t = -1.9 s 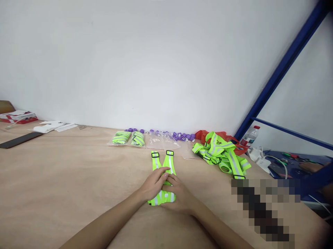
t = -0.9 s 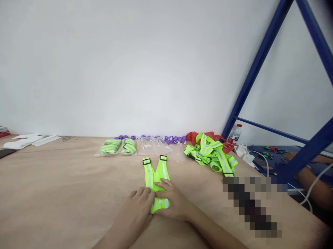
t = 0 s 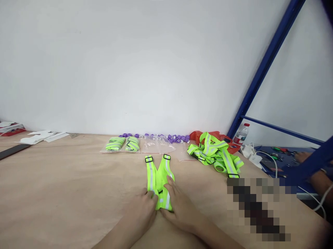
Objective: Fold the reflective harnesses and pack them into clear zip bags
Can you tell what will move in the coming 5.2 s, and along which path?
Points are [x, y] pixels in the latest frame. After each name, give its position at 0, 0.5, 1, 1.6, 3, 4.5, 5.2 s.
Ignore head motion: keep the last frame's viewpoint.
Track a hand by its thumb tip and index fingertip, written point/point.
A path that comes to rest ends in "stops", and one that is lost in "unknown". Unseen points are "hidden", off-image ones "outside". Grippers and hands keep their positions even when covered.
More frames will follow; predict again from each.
neon green reflective harness: [160, 187] [161, 185] [161, 180] [161, 179] [162, 180] [163, 187] [164, 188]
left hand: [151, 208]/[155, 207] [151, 206]/[154, 201] [155, 193]/[156, 192] [155, 181]/[157, 179] [157, 175]/[159, 181] [159, 182]/[162, 184] [160, 181]/[163, 187]
right hand: [163, 211]/[162, 187] [171, 208]/[165, 186] [170, 194]/[166, 182] [172, 187]/[168, 183] [173, 184]/[170, 173] [172, 186]/[169, 176] [172, 186]/[168, 173]

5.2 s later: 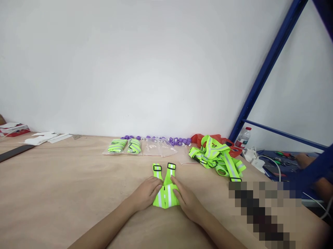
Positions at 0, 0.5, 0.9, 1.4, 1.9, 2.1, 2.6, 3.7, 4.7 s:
left hand: [163, 184]/[165, 190] [162, 185]/[165, 186] [161, 185]/[162, 188] [161, 186]/[162, 187] [162, 204]/[164, 188] [163, 199]/[164, 187] [164, 189]/[161, 194] [165, 187]/[163, 190] [161, 179]/[166, 188]
right hand: [174, 189]/[170, 176] [171, 210]/[168, 180] [169, 208]/[166, 183] [169, 203]/[167, 186] [171, 202]/[167, 186] [173, 203]/[169, 185] [174, 192]/[173, 189] [173, 189]/[174, 192] [172, 187]/[166, 182]

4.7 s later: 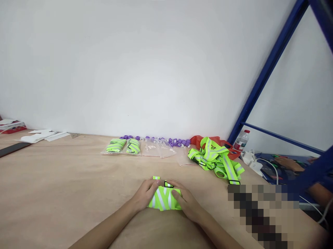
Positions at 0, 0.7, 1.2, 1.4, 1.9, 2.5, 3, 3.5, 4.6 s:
left hand: [160, 180]/[165, 190] [157, 178]/[162, 180] [157, 180]/[158, 181] [157, 181]/[159, 182] [158, 183]/[161, 184] [159, 182]/[158, 180] [165, 185]/[164, 183] [164, 186]/[167, 185] [165, 186]/[164, 175]
right hand: [171, 189]/[165, 183] [171, 188]/[167, 180] [171, 188]/[165, 183] [171, 188]/[164, 183] [171, 188]/[167, 184] [171, 189]/[169, 186] [168, 185]/[171, 187] [165, 185]/[163, 183] [167, 187]/[169, 186]

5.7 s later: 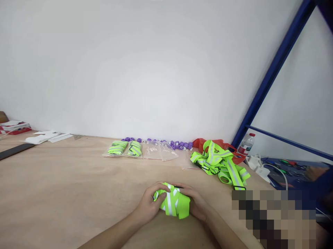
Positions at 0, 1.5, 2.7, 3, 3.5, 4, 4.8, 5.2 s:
neon green reflective harness: [172, 201] [168, 195] [170, 198] [171, 196] [174, 191] [175, 193] [167, 204] [168, 205]
clear zip bag: [152, 150] [152, 150] [152, 150] [152, 150] [152, 151] [158, 157] [165, 176] [164, 177]
left hand: [167, 192]/[169, 193] [165, 187]/[163, 177] [167, 190]/[167, 185] [156, 175]/[159, 167] [154, 160]/[153, 155] [152, 163]/[152, 165] [162, 185]/[167, 184] [165, 186]/[169, 186]
right hand: [180, 190]/[171, 184] [171, 197]/[170, 177] [172, 194]/[168, 184] [172, 191]/[170, 182] [177, 186]/[175, 178] [176, 188]/[174, 180] [171, 204]/[165, 183] [171, 204]/[167, 184]

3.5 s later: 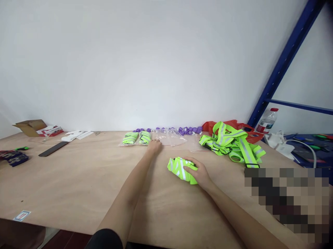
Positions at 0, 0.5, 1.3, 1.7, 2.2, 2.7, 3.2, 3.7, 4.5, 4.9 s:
neon green reflective harness: [183, 170] [183, 171] [176, 180] [176, 181] [176, 180] [179, 188] [179, 212] [178, 210] [181, 191] [186, 186]
clear zip bag: [161, 138] [166, 143] [171, 157] [170, 158] [167, 157] [164, 170] [156, 192] [156, 191] [147, 178] [148, 178]
left hand: [163, 146]/[162, 142] [161, 149]/[161, 150] [170, 165]/[175, 164] [172, 166]/[176, 166] [170, 165]/[174, 164] [170, 182]/[170, 152] [166, 215]/[176, 170] [164, 215]/[176, 168] [161, 194]/[165, 160] [159, 196]/[167, 164]
right hand: [184, 166]/[183, 159] [184, 167]/[181, 161] [179, 180]/[173, 164] [180, 180]/[174, 164] [179, 179]/[173, 168] [181, 186]/[177, 175] [178, 207]/[171, 194] [178, 206]/[170, 193] [181, 188]/[173, 172] [186, 182]/[178, 171]

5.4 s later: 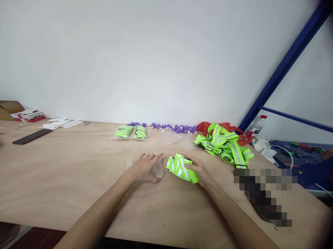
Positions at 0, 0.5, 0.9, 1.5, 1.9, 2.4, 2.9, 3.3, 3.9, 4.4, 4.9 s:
neon green reflective harness: [182, 169] [180, 168] [178, 173] [178, 178] [177, 176] [177, 178] [177, 175] [177, 179] [171, 170] [164, 173] [158, 175]
clear zip bag: [145, 170] [150, 167] [152, 169] [152, 176] [151, 174] [154, 180] [154, 174] [158, 178] stops
left hand: [158, 181]/[164, 154] [165, 178]/[170, 153] [167, 181]/[172, 156] [170, 190]/[175, 159] [170, 190]/[172, 160] [174, 194]/[177, 165] [172, 195]/[178, 161] [173, 191]/[180, 165] [175, 183]/[172, 157] [177, 188]/[176, 158] [165, 163]/[162, 160]
right hand: [184, 164]/[181, 155] [181, 165]/[180, 155] [179, 169]/[176, 160] [178, 172]/[173, 164] [176, 170]/[173, 164] [175, 172]/[175, 163] [176, 168]/[179, 160] [175, 172]/[177, 165] [179, 169]/[178, 158] [172, 171]/[172, 166] [170, 172]/[167, 166]

